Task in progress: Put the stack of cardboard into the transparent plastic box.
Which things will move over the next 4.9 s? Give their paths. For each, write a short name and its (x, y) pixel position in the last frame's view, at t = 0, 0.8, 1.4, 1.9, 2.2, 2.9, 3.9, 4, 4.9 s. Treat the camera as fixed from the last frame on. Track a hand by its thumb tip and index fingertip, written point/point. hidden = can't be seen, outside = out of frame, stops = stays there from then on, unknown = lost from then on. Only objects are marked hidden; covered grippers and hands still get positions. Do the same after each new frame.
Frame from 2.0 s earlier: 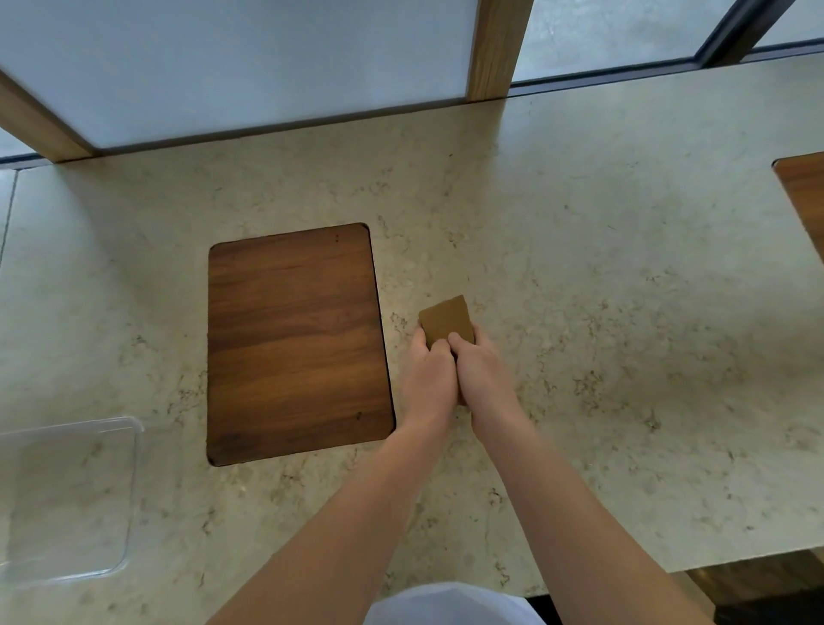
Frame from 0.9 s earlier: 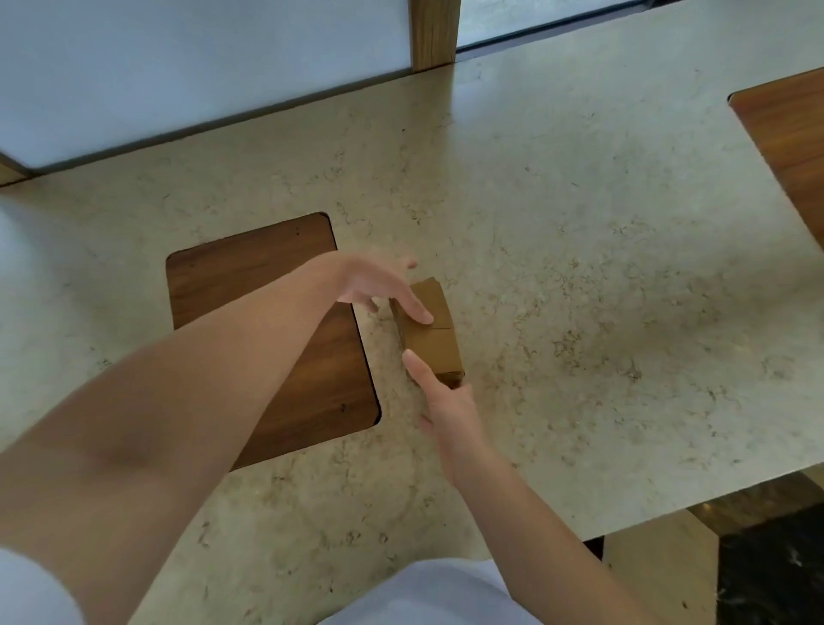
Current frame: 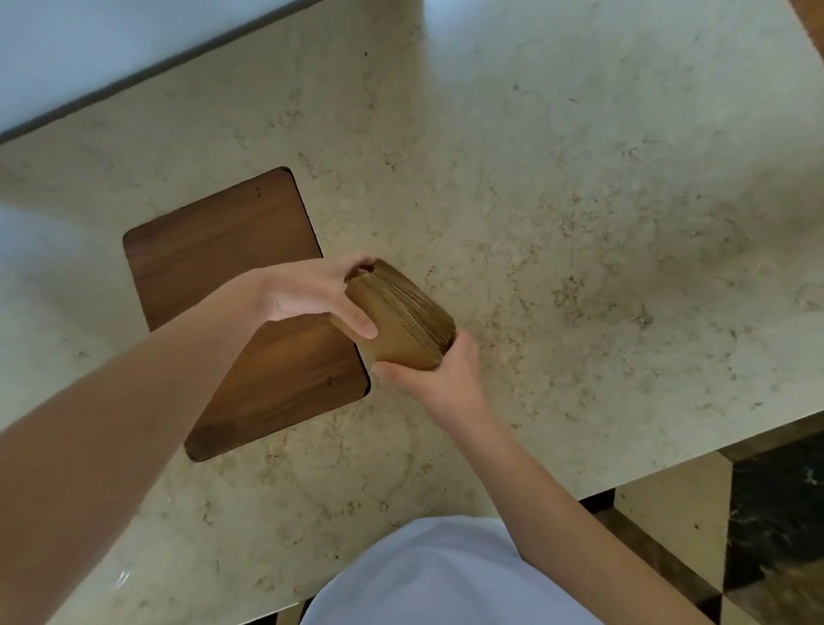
stack of brown cardboard sleeves: (399, 317) (383, 394) (376, 480) (375, 476) (374, 473) (375, 467) (368, 466) (367, 465) (328, 491)
left hand: (374, 341)/(387, 275) (384, 444)/(330, 375) (384, 525)/(308, 455) (384, 517)/(314, 443) (380, 515)/(312, 444) (383, 507)/(316, 444) (380, 503)/(321, 437) (378, 508)/(320, 437) (326, 508)/(288, 439)
right hand: (371, 369)/(434, 325) (396, 439)/(405, 343) (403, 501)/(402, 413) (384, 516)/(397, 408) (400, 526)/(401, 401) (397, 514)/(395, 413) (377, 507)/(387, 411) (375, 508)/(387, 408) (306, 558)/(318, 497)

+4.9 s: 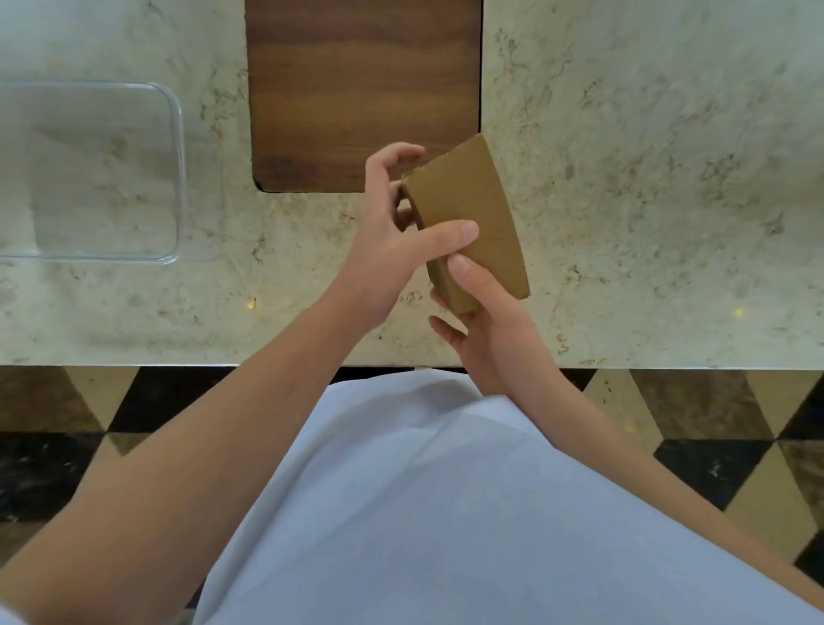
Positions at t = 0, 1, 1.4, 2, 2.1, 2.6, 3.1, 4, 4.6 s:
stack of brown cardboard sleeves: (469, 222) (410, 247) (345, 204) (5, 171) outside outside (5, 152) (26, 167) (10, 166)
left hand: (470, 231)/(425, 165) (410, 243)/(367, 193) (338, 199)/(304, 175) outside/(37, 163) outside/(3, 164) outside outside/(9, 135) outside/(20, 138) outside/(7, 124)
right hand: (444, 263)/(438, 236) (419, 262)/(404, 251) (339, 208)/(342, 216) outside/(26, 174) outside outside outside/(51, 160) outside/(72, 177) outside/(32, 144)

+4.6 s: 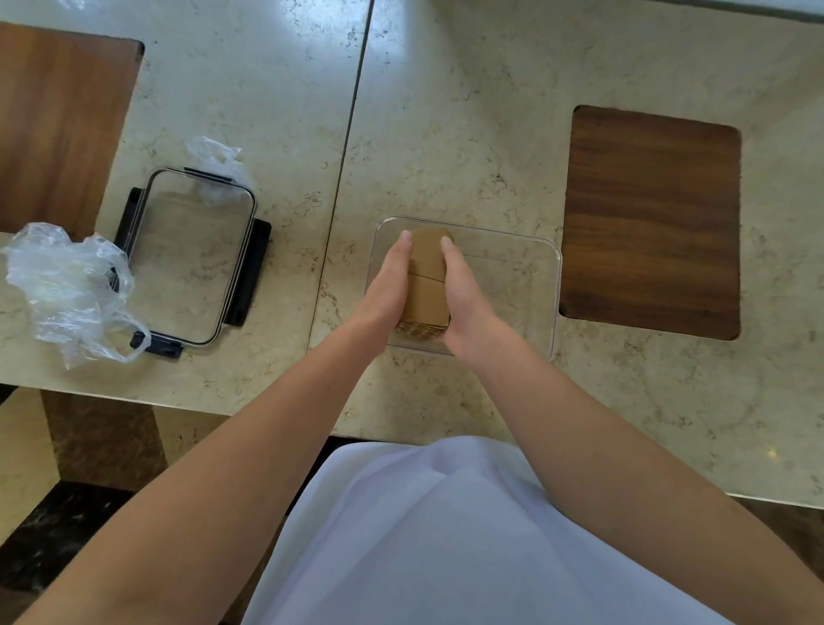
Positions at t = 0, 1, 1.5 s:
left hand: (410, 232)/(432, 252) (404, 246)/(402, 221) (403, 239)/(397, 222)

